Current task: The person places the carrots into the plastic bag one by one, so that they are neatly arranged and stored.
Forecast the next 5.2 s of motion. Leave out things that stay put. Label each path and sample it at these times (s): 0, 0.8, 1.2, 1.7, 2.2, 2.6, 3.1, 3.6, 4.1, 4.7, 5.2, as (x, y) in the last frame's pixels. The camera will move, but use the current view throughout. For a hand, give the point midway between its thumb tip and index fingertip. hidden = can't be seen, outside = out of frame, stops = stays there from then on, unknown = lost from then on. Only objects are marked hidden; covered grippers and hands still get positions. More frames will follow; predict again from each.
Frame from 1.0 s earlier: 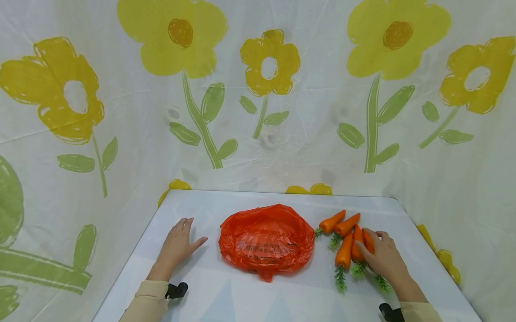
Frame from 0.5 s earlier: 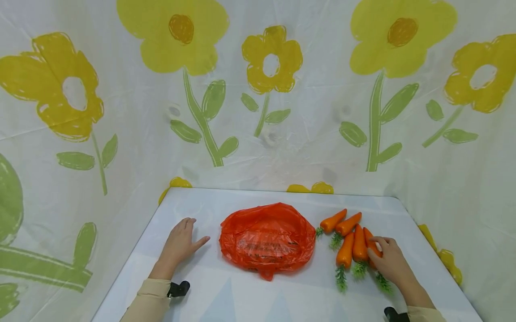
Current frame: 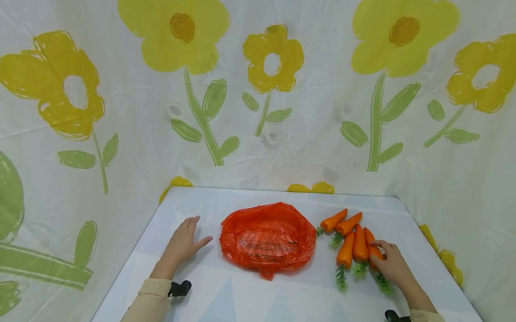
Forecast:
orange toy carrot with green leaves: (373, 249) (374, 250) (374, 250) (374, 250) (375, 249) (375, 248) (375, 245) (372, 241) (365, 239) (357, 236) (349, 234)
left hand: (203, 229) (226, 238) (230, 243) (231, 244) unknown
right hand: (371, 251) (369, 252) (369, 252) (370, 252) (372, 251) (372, 250) (372, 247) (367, 245) (363, 243) (353, 240) (344, 236)

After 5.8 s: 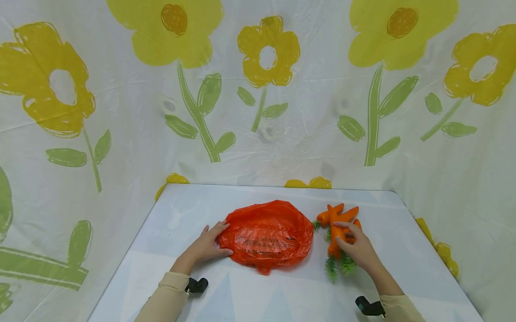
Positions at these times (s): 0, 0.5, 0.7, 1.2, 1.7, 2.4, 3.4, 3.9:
orange toy carrot with green leaves: (337, 227) (331, 226) (330, 226) (324, 227) (317, 226) (309, 227) (301, 227) (294, 229)
right hand: (333, 230) (328, 229) (327, 230) (321, 230) (314, 230) (305, 231) (297, 232) (291, 234)

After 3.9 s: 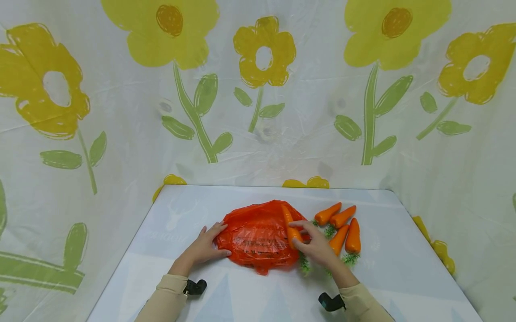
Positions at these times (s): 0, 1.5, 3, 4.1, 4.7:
orange toy carrot with green leaves: (292, 229) (271, 233) (253, 233) (247, 234) (243, 234)
right hand: (289, 234) (267, 238) (249, 238) (242, 237) (238, 236)

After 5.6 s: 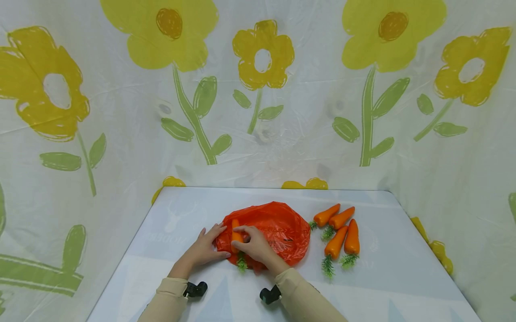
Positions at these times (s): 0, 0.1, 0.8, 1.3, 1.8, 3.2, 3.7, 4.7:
right hand: (230, 238) (230, 237) (230, 240) (233, 238) (236, 238) (248, 236) (252, 236) (262, 237)

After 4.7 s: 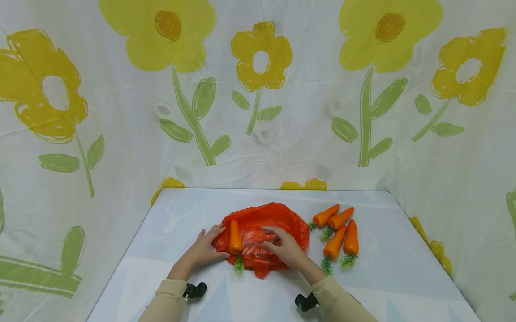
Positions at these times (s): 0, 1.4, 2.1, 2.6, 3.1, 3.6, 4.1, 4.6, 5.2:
right hand: (261, 237) (273, 236) (282, 236) (289, 235) (297, 235) (304, 234) (309, 234) (315, 233) (322, 233)

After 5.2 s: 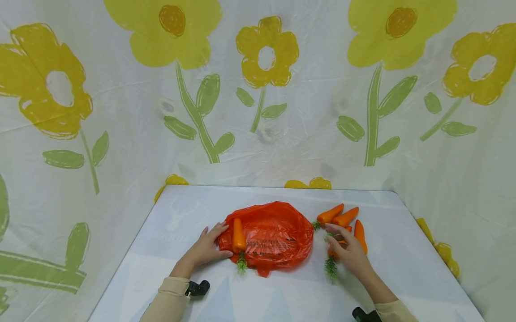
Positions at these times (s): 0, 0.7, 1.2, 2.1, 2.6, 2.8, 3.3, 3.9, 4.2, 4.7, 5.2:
right hand: (327, 233) (337, 232) (345, 232) (361, 232) (363, 237) (362, 239) (359, 240) (354, 242) stops

